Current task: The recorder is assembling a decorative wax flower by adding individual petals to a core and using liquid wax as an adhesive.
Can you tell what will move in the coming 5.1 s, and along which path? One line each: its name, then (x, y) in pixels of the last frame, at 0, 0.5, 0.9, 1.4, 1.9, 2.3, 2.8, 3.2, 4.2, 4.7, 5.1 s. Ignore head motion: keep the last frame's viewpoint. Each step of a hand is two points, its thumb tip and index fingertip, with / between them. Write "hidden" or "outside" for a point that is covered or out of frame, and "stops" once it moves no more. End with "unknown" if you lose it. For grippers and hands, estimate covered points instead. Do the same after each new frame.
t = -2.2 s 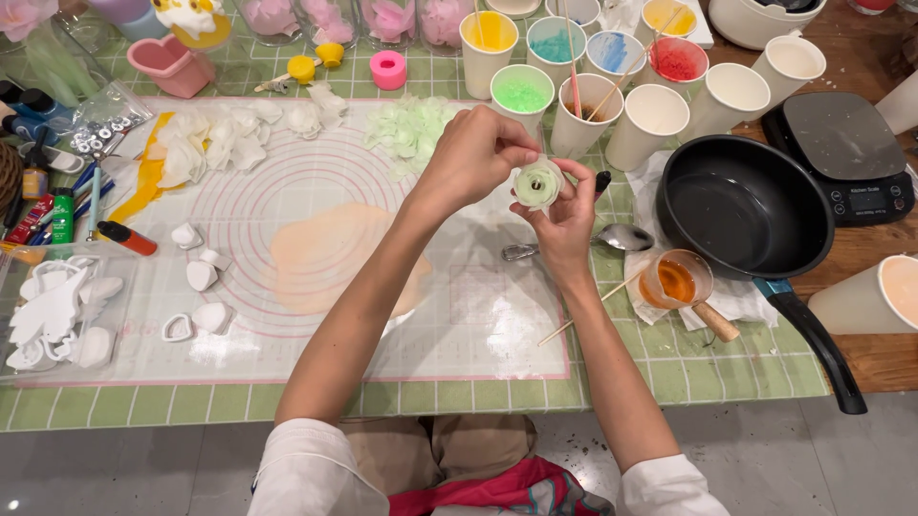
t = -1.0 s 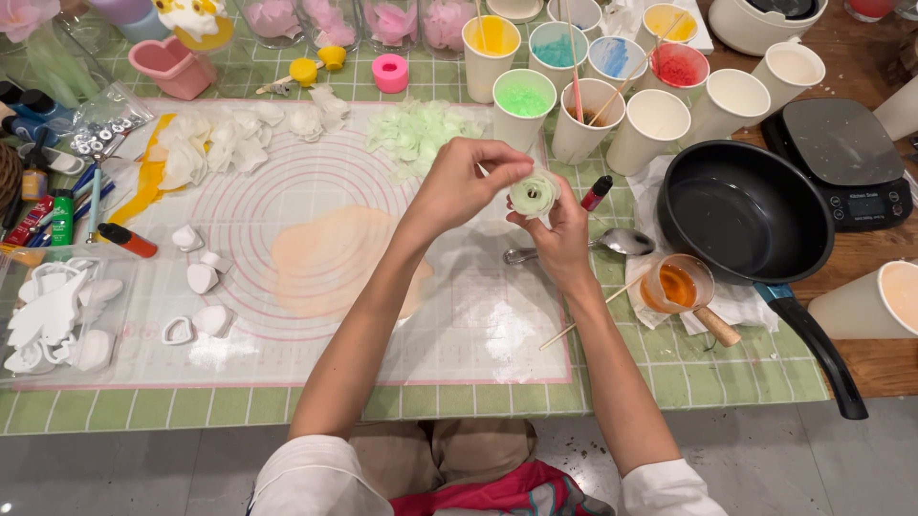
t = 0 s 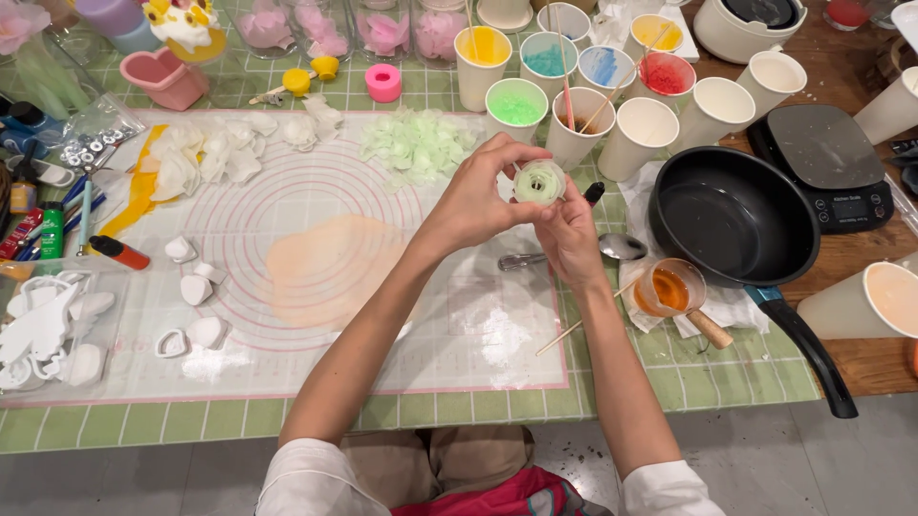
left hand: (546, 217)/(548, 159) (552, 214)/(547, 152) (551, 223)/(548, 157) (547, 220)/(547, 159) (548, 217)/(548, 157) (443, 126)/(439, 94) (313, 124)/(312, 115) (325, 73)/(319, 73) (696, 211)/(707, 211) (725, 196)/(729, 188) (577, 68)/(572, 61)
right hand: (547, 208)/(536, 165) (551, 206)/(545, 157) (552, 210)/(543, 163) (552, 211)/(535, 170) (553, 210)/(530, 175) (550, 202)/(523, 184) (555, 200)/(518, 180) (516, 220)/(519, 178) (516, 209)/(519, 173) (520, 211)/(531, 179) (517, 212)/(543, 160)

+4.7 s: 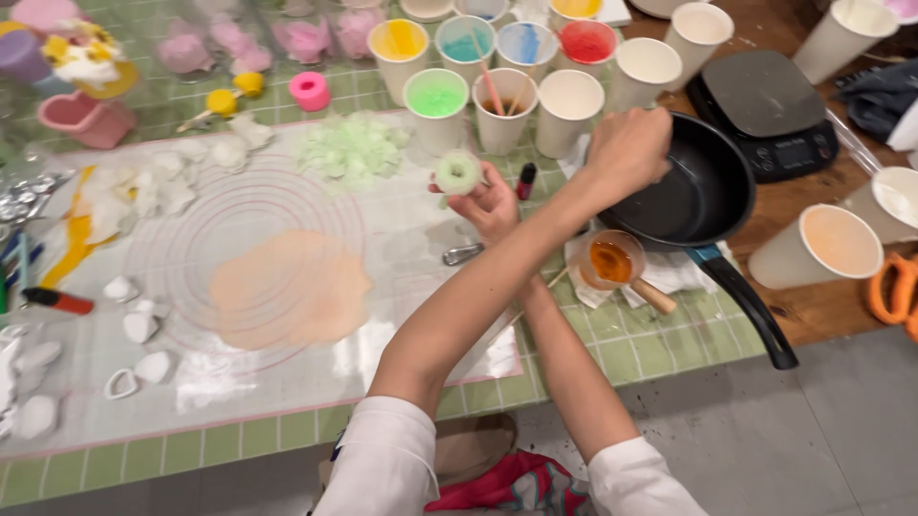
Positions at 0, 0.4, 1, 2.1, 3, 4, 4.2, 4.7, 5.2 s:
white wax petal: hidden hidden (446, 147) (442, 157) (435, 163) hidden hidden hidden hidden
left hand: (650, 152)/(653, 143) (469, 46)/(463, 39) (431, 143)/(437, 137) (434, 159)/(436, 151) (432, 162)/(433, 155) (440, 157)/(442, 149) stops
right hand: (449, 199)/(457, 165) (443, 201)/(462, 144) (439, 200)/(456, 140) (438, 203)/(447, 161) (435, 206)/(445, 169) (440, 203)/(455, 163) stops

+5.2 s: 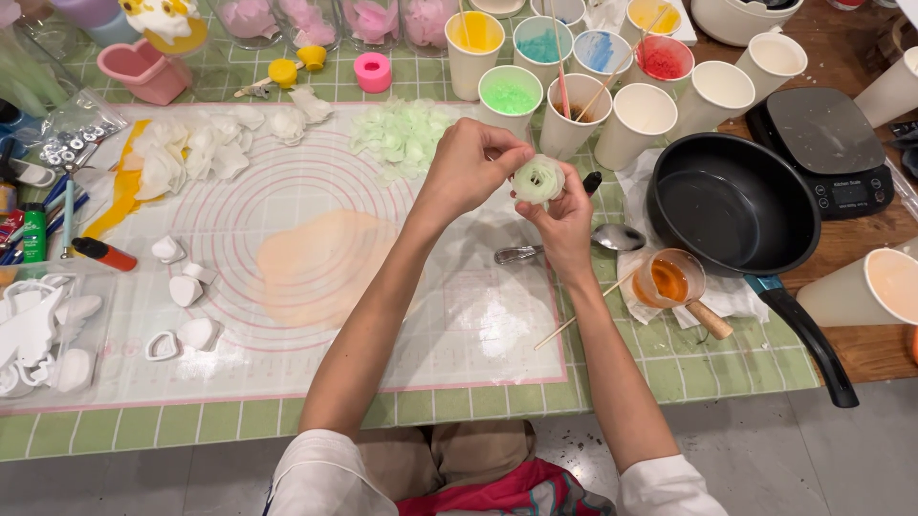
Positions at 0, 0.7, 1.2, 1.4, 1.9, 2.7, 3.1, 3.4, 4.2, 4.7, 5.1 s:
white wax petal: hidden hidden hidden hidden hidden hidden hidden hidden hidden (430, 92) (526, 134)
left hand: (524, 154)/(523, 151) (525, 164)/(523, 156) (523, 162)/(521, 155) (522, 162)/(519, 156) (525, 159)/(519, 159) (521, 157)/(515, 157) (267, 84)/(269, 79) (252, 111)/(255, 95) (286, 78)/(280, 76) (418, 78)/(409, 73) (521, 127)/(511, 124)

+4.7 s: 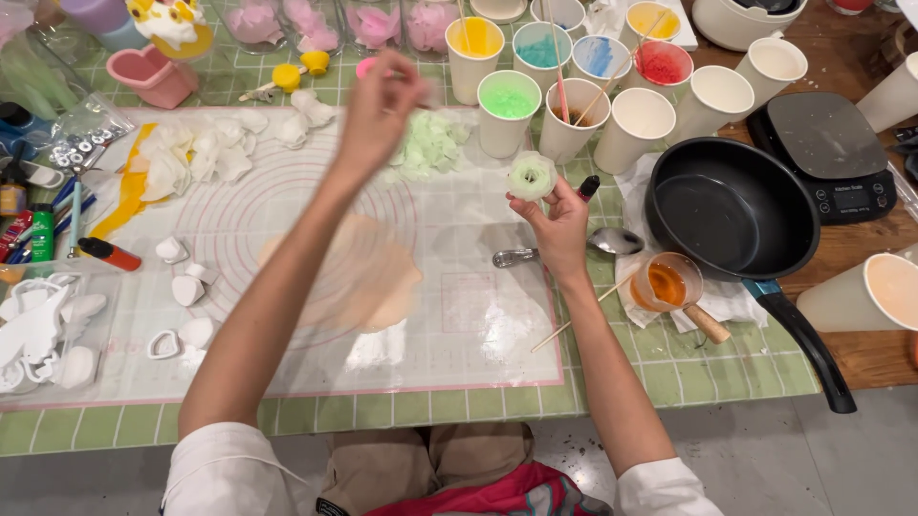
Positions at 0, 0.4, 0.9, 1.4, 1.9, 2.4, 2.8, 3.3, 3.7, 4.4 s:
pale green wax flower: (531, 176) (533, 176) (533, 179) (523, 176) (527, 177) (526, 177) (562, 185) (553, 176) stops
white wax petal: (429, 97) (522, 139) (517, 141) (699, 158) (689, 140) (679, 123) (672, 109) (544, 145) (551, 150) (551, 155)
left hand: (417, 84)/(408, 79) (516, 132)/(508, 129) (512, 129)/(505, 129) (693, 145)/(713, 132) (697, 202)/(706, 194) (705, 209)/(717, 199) (674, 98)/(672, 92) (528, 129)/(532, 127) (538, 144)/(540, 141) (540, 152)/(542, 144)
right hand: (512, 202)/(523, 172) (512, 200)/(530, 162) (511, 203)/(528, 165) (521, 208)/(536, 176) (510, 202)/(530, 167) (508, 203)/(532, 163) (528, 194)/(554, 161) (522, 196)/(555, 164) (522, 194)/(557, 160) (518, 197)/(538, 162)

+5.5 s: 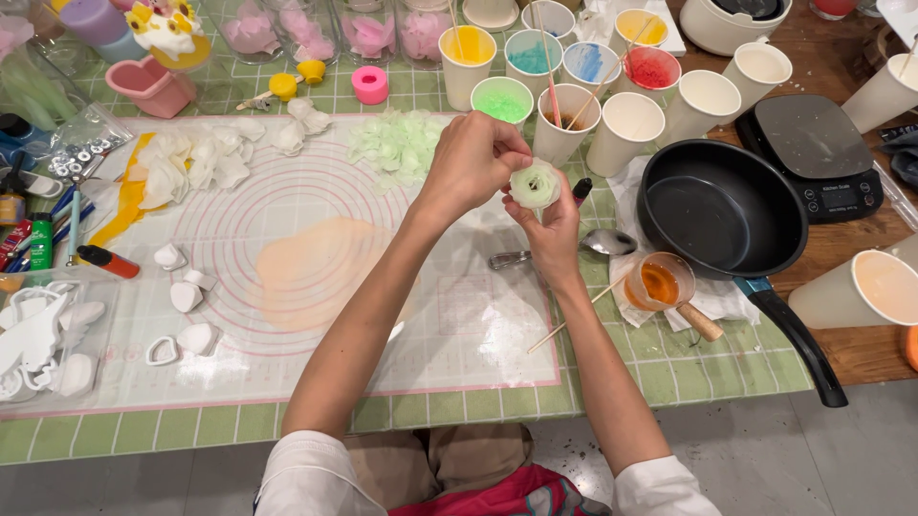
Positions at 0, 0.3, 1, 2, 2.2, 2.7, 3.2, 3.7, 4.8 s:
left hand: (521, 160)/(523, 157) (524, 160)/(524, 155) (521, 159)/(524, 153) (520, 159)/(522, 152) (518, 159)/(522, 153) (522, 145)/(519, 145) (454, 105)/(458, 106) (266, 130)/(267, 122) (282, 81)/(277, 82)
right hand: (506, 200)/(523, 167) (508, 199)/(524, 169) (509, 198)/(529, 162) (510, 197)/(524, 168) (510, 197)/(525, 169) (506, 199)/(520, 168) (502, 202)/(514, 172) (492, 210)/(505, 179) (492, 208)/(512, 178)

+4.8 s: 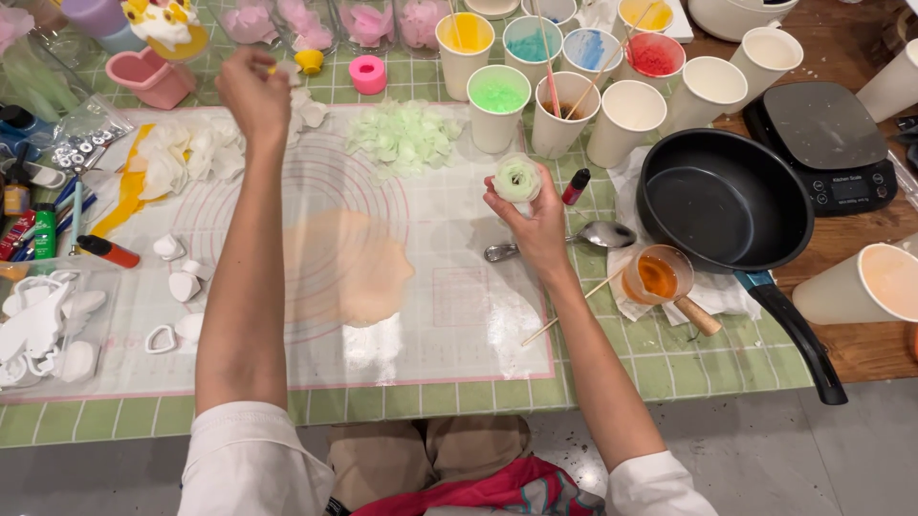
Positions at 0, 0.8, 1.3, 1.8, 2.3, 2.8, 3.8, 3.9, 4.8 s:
pale green wax flower: (516, 179) (518, 176) (516, 176) (527, 164) (522, 161) (537, 163) stops
white wax petal: (284, 66) (708, 159) hidden hidden hidden (562, 61) (532, 140) stops
left hand: (277, 71)/(272, 72) (696, 144)/(696, 143) (685, 192)/(696, 184) (693, 192)/(699, 195) (689, 187)/(699, 185) (552, 59)/(551, 55) (511, 135)/(512, 134) (514, 137)/(514, 133) (519, 142)/(516, 139)
right hand: (487, 197)/(508, 166) (490, 193)/(512, 166) (489, 192)/(505, 168) (505, 182)/(520, 153) (499, 186)/(519, 152) (508, 181)/(538, 148) (503, 179)/(525, 143) stops

